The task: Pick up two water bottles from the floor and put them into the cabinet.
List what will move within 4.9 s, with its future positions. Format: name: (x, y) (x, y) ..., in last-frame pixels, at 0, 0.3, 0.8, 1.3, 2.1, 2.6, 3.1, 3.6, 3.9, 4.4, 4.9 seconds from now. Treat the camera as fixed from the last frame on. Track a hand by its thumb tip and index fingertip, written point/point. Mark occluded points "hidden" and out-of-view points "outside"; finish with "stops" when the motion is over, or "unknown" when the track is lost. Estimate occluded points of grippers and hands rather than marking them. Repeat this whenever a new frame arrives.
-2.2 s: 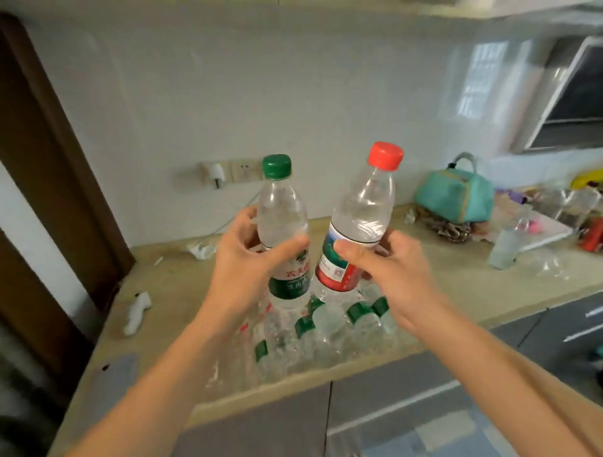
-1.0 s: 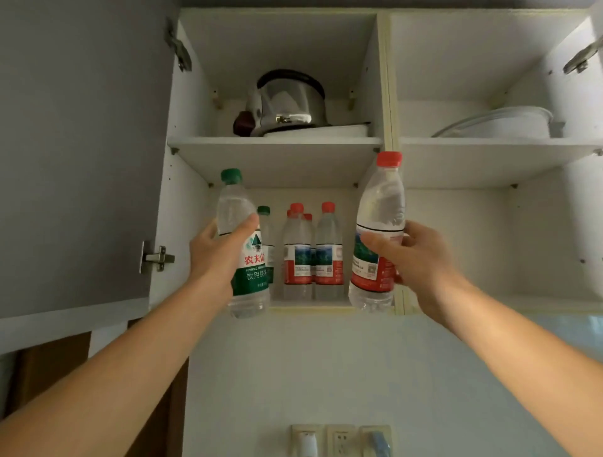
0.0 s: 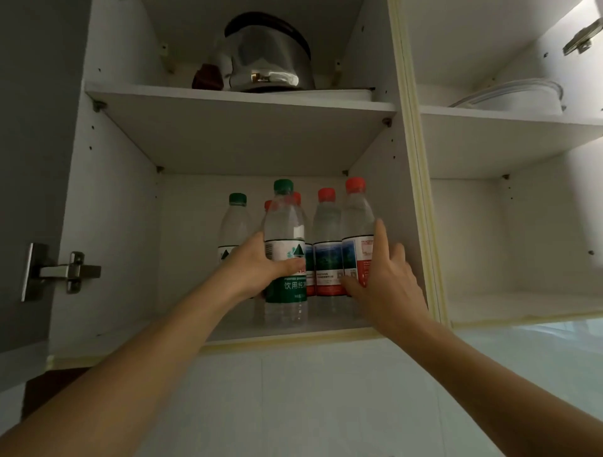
green-capped water bottle with green label: (285, 254) (304, 255) (318, 255) (315, 255) (277, 258) (220, 261) (208, 261) (203, 260) (200, 262) stops
red-capped water bottle with red label: (359, 249) (368, 251) (373, 250) (379, 249) stops
green-capped water bottle with green label: (236, 247) (236, 247) (236, 247) (238, 256) (199, 259) (177, 260) (174, 260) (173, 263) (168, 264) stops
left hand: (305, 261)/(290, 244) (323, 261)/(305, 244) (337, 260)/(317, 245) (258, 252)/(227, 214) (214, 299)/(172, 232) (189, 277)/(154, 244) (185, 301)/(178, 222) (182, 293)/(174, 224) (173, 290)/(169, 227) (177, 289)/(171, 225) (176, 290)/(172, 223)
right hand: (342, 272)/(380, 216) (348, 278)/(384, 227) (360, 289)/(369, 235) (323, 283)/(334, 240) (259, 292)/(286, 257) (211, 298)/(230, 267) (200, 296)/(220, 265) (193, 292)/(210, 269) (194, 295)/(208, 277) (189, 293)/(205, 274) (191, 290)/(208, 280)

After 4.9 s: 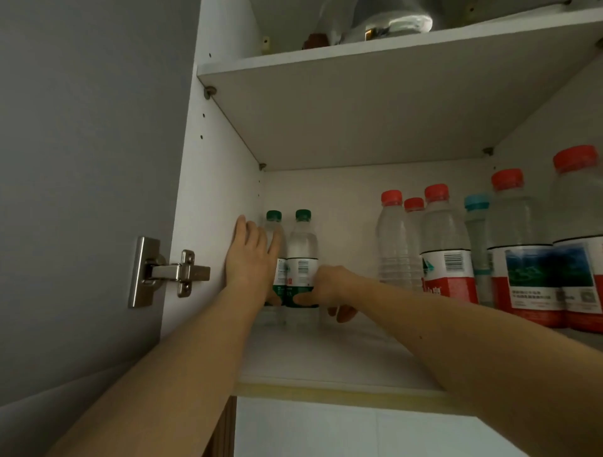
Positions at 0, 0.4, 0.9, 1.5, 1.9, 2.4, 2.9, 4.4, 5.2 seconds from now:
red-capped clear bottle without label: (396, 256) (396, 256) (394, 263) (375, 264) (345, 265) (330, 266) (334, 267) stops
red-capped water bottle with red label: (446, 256) (446, 256) (446, 260) (423, 265) (384, 263) (367, 266) stops
red-capped water bottle with red label: (416, 240) (416, 240) (416, 240) (416, 240) (416, 240) (416, 240) (416, 240) (413, 261) (407, 264)
left hand: (280, 296)/(275, 222) (300, 280)/(288, 224) (421, 252)/(395, 223) (395, 265)/(370, 226) (363, 271)/(342, 210) (344, 295)/(325, 212) (349, 294)/(327, 216) (347, 297)/(342, 220) (373, 289)/(374, 225)
right hand: (295, 298)/(312, 288) (338, 251)/(334, 240) (430, 273)/(437, 210) (407, 284)/(431, 242) (374, 285)/(388, 245) (358, 286)/(362, 214) (366, 310)/(366, 217) (368, 300)/(361, 232) (408, 314)/(394, 228)

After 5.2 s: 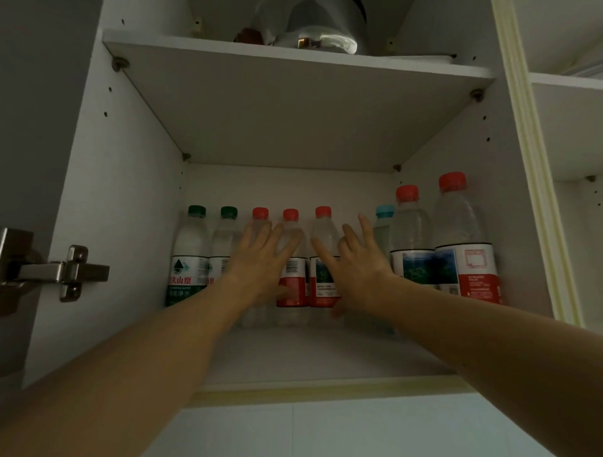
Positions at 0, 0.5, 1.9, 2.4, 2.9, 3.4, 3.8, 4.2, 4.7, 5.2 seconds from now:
red-capped water bottle with red label: (464, 256) (464, 256) (468, 257) (423, 261) (309, 261) (297, 264) (297, 264) (297, 264) (297, 264) (302, 263)
red-capped water bottle with red label: (292, 267) (274, 221) stops
red-capped water bottle with red label: (413, 256) (413, 256) (408, 262) (375, 260) (257, 259) (249, 261) stops
pale blue bottle with teal cap: (383, 247) (383, 247) (383, 247) (383, 247) (383, 247) (383, 247) (376, 270) (360, 270) stops
left hand: (295, 288)/(298, 226) (292, 286)/(298, 226) (421, 253)/(385, 231) (394, 238)/(369, 222) (286, 240)/(258, 211) (304, 310)/(250, 204) (306, 318)/(269, 218) (306, 318)/(271, 217) (303, 320)/(270, 217) (279, 298)/(264, 216)
right hand: (325, 311)/(316, 230) (324, 308)/(317, 233) (457, 284)/(489, 234) (410, 289)/(426, 254) (292, 294)/(301, 264) (347, 272)/(367, 213) (367, 306)/(389, 240) (352, 302)/(372, 255) (345, 280)/(381, 225) (292, 300)/(301, 259)

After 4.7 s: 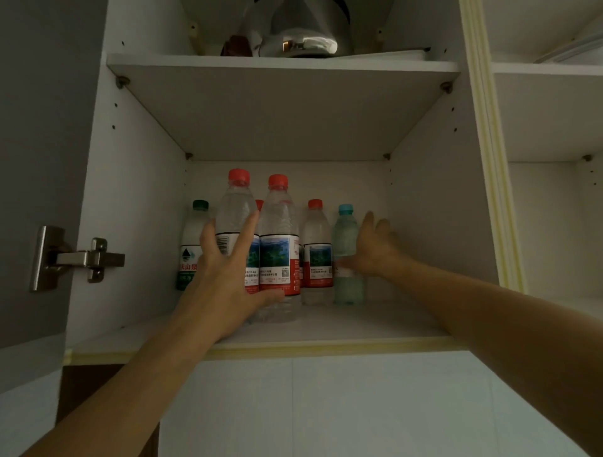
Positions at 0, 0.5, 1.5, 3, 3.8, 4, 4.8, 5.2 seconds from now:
red-capped water bottle with red label: (279, 249) (284, 248) (373, 251) (384, 266) hidden hidden hidden hidden
red-capped water bottle with red label: (237, 247) (237, 247) (233, 248) (226, 252) hidden hidden hidden hidden
left hand: (287, 296)/(252, 210) (267, 279)/(249, 209) (273, 270)/(238, 218) (256, 284)/(245, 261) unknown
right hand: (334, 264)/(368, 212) (278, 281)/(288, 245) (364, 282)/(379, 265) (391, 300)/(391, 274) unknown

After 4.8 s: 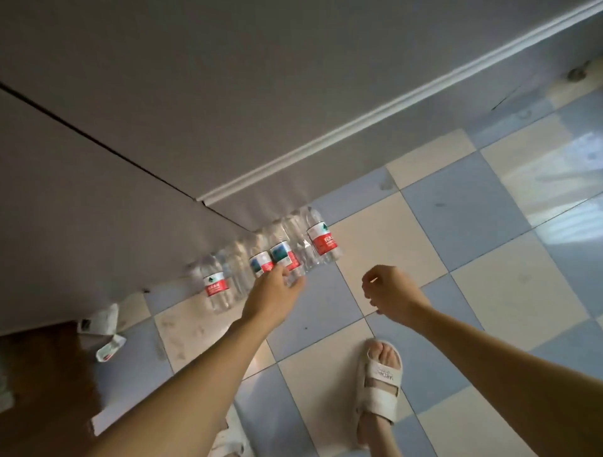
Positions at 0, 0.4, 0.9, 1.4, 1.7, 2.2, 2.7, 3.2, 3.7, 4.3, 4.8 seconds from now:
white-capped clear bottle without label: (303, 241) (303, 241) (304, 242) (328, 261) (325, 263) (346, 233) (346, 247) (346, 249) (323, 247) hidden hidden
red-capped water bottle with red label: (321, 235) (321, 235) (323, 237) (353, 259) (354, 259) (378, 236) (382, 242) (379, 243) (393, 242) hidden hidden
left hand: (304, 273)/(294, 277) (318, 266)/(299, 236) (316, 277)/(310, 243) (337, 256)/(313, 235) (334, 249)/(314, 233) (352, 241)/(343, 220) (352, 261)/(345, 236) (355, 259)/(343, 241) (348, 260)/(319, 234) unknown
right hand: (370, 282)/(359, 283) (336, 256)/(344, 246) (325, 259)/(336, 244) (343, 257)/(358, 244) (343, 252)/(356, 241) (368, 246)/(383, 224) (372, 253)/(389, 233) (368, 257)/(378, 235) (373, 262)/(390, 227) unknown

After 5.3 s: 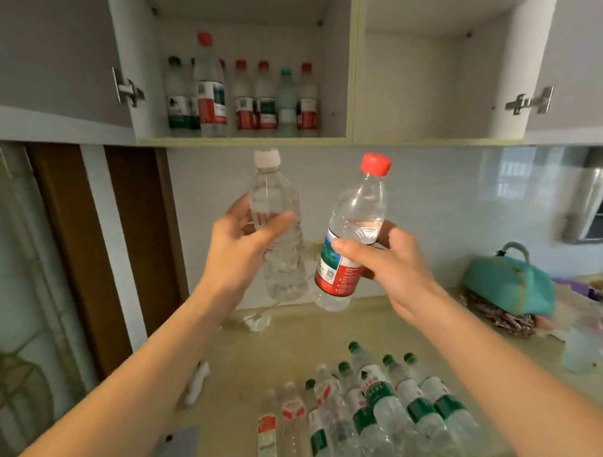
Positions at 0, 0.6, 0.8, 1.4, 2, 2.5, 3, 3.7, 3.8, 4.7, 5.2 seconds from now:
white-capped clear bottle without label: (278, 228) (241, 84) (234, 67) (254, 92) (252, 91) (253, 93) (253, 93) hidden hidden hidden hidden
red-capped water bottle with red label: (351, 234) (332, 97) (310, 77) (288, 90) (286, 89) (290, 92) (290, 92) hidden hidden hidden hidden
left hand: (292, 215)/(284, 201) (255, 57)/(245, 46) (246, 37)/(237, 32) (256, 66)/(241, 64) (260, 88)/(249, 83) (290, 100)/(284, 97) (350, 239)/(351, 244) outside outside outside outside
right hand: (334, 246)/(342, 227) (316, 97)/(330, 83) (294, 78)/(309, 64) (276, 88)/(288, 87) (288, 100)/(296, 91) (327, 147)/(319, 134) (415, 283)/(407, 271) outside outside outside outside

